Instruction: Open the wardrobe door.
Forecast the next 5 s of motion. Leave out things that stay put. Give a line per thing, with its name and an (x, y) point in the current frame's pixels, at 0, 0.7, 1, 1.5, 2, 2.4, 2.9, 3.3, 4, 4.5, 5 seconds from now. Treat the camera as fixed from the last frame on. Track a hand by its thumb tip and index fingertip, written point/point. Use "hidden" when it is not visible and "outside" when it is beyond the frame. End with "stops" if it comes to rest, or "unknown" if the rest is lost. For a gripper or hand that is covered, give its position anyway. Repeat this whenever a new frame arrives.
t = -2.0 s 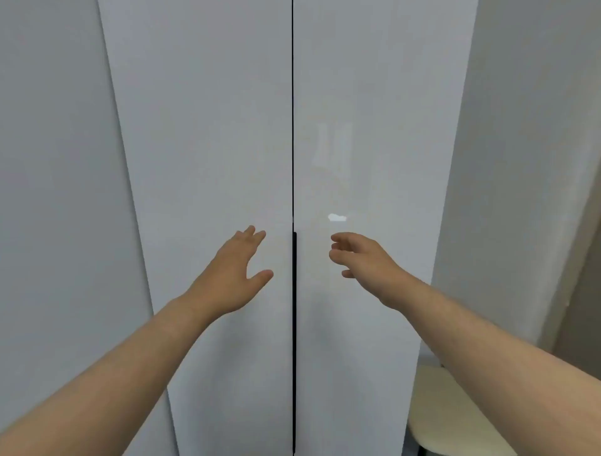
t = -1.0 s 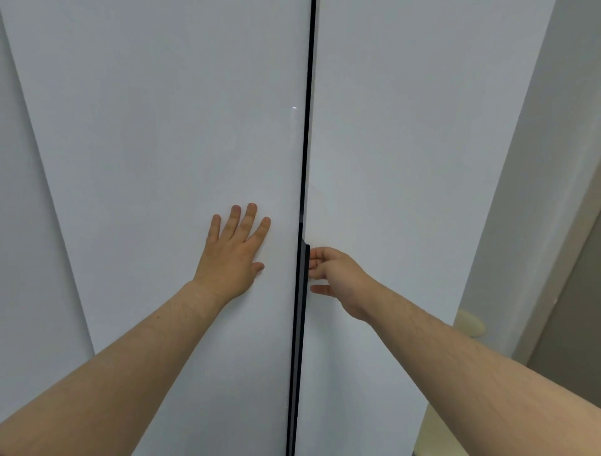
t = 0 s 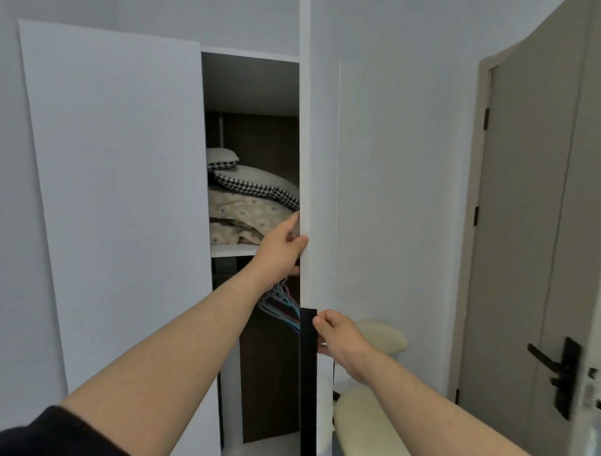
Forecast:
white wardrobe door with black handle: (319, 291) (359, 295) (360, 297) (347, 228) stops
plain white wardrobe door: (131, 277) (131, 277) (131, 277) (131, 277) (131, 277) (137, 262) (134, 247) (119, 267) (49, 287) outside outside
left hand: (304, 238)/(311, 212) (417, 236)/(398, 205) (398, 233)/(383, 209) (239, 246)/(214, 218) (203, 242)/(182, 218) (219, 250)/(191, 223) (207, 253)/(177, 222) (179, 263)/(153, 225) (41, 289)/(30, 249) outside outside
right hand: (315, 320)/(309, 332) (419, 320)/(419, 335) (420, 311)/(418, 301) (306, 278)/(303, 247) (238, 260)/(237, 237) (232, 266)/(237, 248) (242, 264)/(240, 242) (213, 235)/(213, 223) (22, 141)/outside outside outside

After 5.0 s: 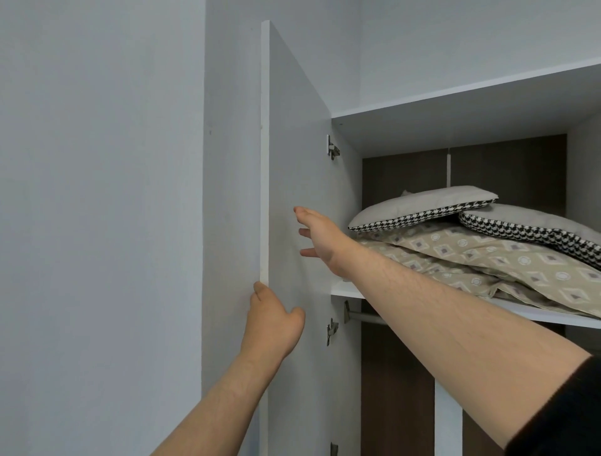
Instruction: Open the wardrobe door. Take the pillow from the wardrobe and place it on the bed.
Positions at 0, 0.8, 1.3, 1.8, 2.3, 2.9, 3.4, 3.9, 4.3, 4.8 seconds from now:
plain white wardrobe door: (300, 310) (342, 208) (342, 208) (342, 208) (342, 208) (342, 208) (342, 208) (342, 208) hidden hidden
gray and houndstooth pillow: (423, 207) (423, 207) (423, 207) (423, 207) (412, 222) (417, 214) (463, 226) (546, 307) (590, 357) outside
left hand: (296, 311)/(267, 290) (413, 258)/(401, 241) (413, 230)/(402, 224) (375, 190)/(366, 199) (376, 213)/(366, 228) (378, 207)/(363, 216) (403, 222)/(387, 225) (456, 291)/(424, 282) (489, 344)/(444, 311) outside
right hand: (299, 211)/(295, 208) (511, 233)/(496, 225) (530, 243)/(527, 227) (466, 172)/(473, 168) (434, 198)/(453, 205) (454, 188)/(473, 182) (530, 202)/(544, 206) outside outside unknown

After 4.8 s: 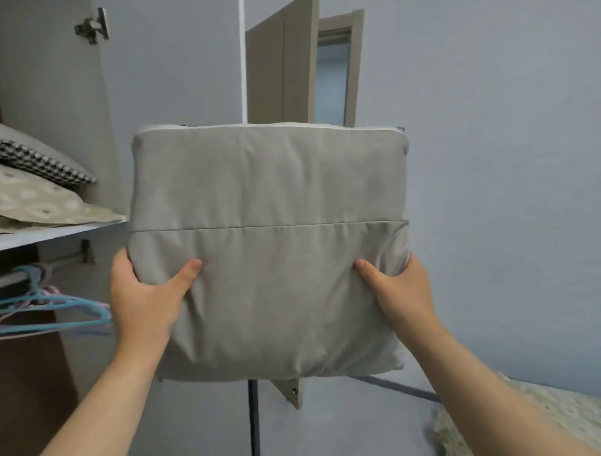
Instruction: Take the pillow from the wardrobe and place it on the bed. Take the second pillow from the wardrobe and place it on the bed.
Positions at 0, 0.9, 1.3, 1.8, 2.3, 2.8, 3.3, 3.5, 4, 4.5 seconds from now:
gray and houndstooth pillow: (272, 252) outside outside outside outside outside outside outside hidden hidden
left hand: (196, 262)/(154, 248) outside outside outside outside outside outside unknown

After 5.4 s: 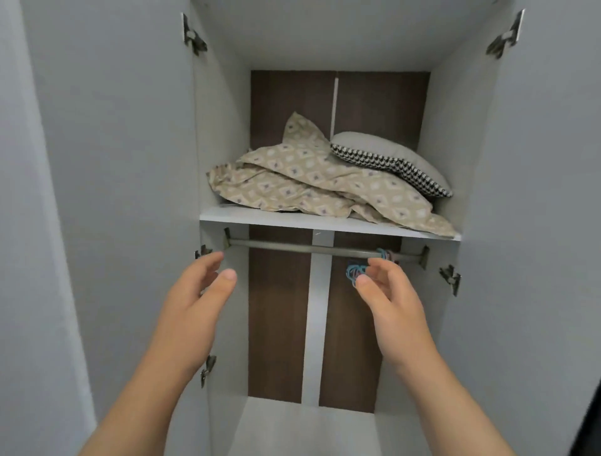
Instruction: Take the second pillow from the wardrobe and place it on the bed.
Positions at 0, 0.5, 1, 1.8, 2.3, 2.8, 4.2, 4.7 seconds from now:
gray and houndstooth pillow: (392, 162) (392, 162) (392, 162) (392, 162) (378, 167) (372, 141) (357, 232) outside
left hand: (230, 272)/(227, 247) (336, 199)/(331, 186) (372, 150)/(365, 142) (377, 139)/(366, 144) (363, 146)/(342, 144) (343, 117)/(321, 114) (297, 218)/(279, 220) (472, 284)/(436, 268)
right hand: (356, 276)/(361, 257) (403, 220)/(411, 211) (415, 171)/(423, 168) (419, 157)/(418, 169) (408, 162)/(422, 172) (407, 129)/(428, 131) (410, 241)/(443, 248) unknown

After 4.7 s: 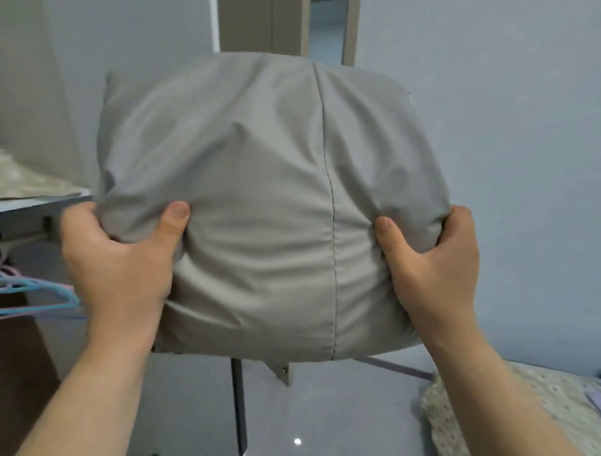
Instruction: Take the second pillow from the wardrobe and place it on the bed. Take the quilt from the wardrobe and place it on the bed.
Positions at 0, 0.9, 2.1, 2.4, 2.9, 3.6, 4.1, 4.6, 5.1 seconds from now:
gray and houndstooth pillow: (272, 207) outside outside outside outside outside hidden hidden hidden
left hand: (175, 199)/(126, 207) outside outside outside outside unknown
right hand: (379, 220)/(418, 222) outside outside outside outside unknown

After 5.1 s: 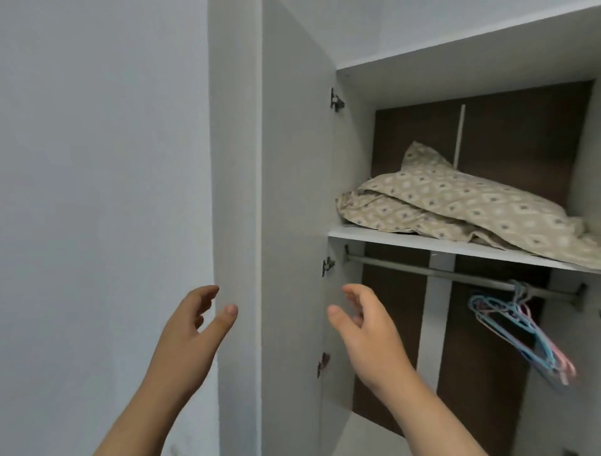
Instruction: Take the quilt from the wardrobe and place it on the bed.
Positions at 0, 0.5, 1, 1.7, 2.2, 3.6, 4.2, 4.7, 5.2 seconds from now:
beige diamond-patterned quilt: (474, 202) (474, 202) (474, 202) (474, 202) (473, 206) (474, 191) (461, 264) (444, 306) (456, 359)
left hand: (230, 307)/(221, 281) (410, 270)/(395, 253) (448, 233)/(431, 220) (455, 167)/(442, 159) (444, 174)/(421, 177) (421, 156)/(411, 162) (389, 217)/(379, 220) (368, 245)/(361, 248) (393, 281)/(391, 284)
right hand: (329, 306)/(338, 283) (525, 303)/(534, 290) (560, 273)/(572, 263) (524, 196)/(546, 193) (534, 192)/(559, 211) (542, 173)/(578, 170) (560, 243)/outside (552, 289)/outside outside

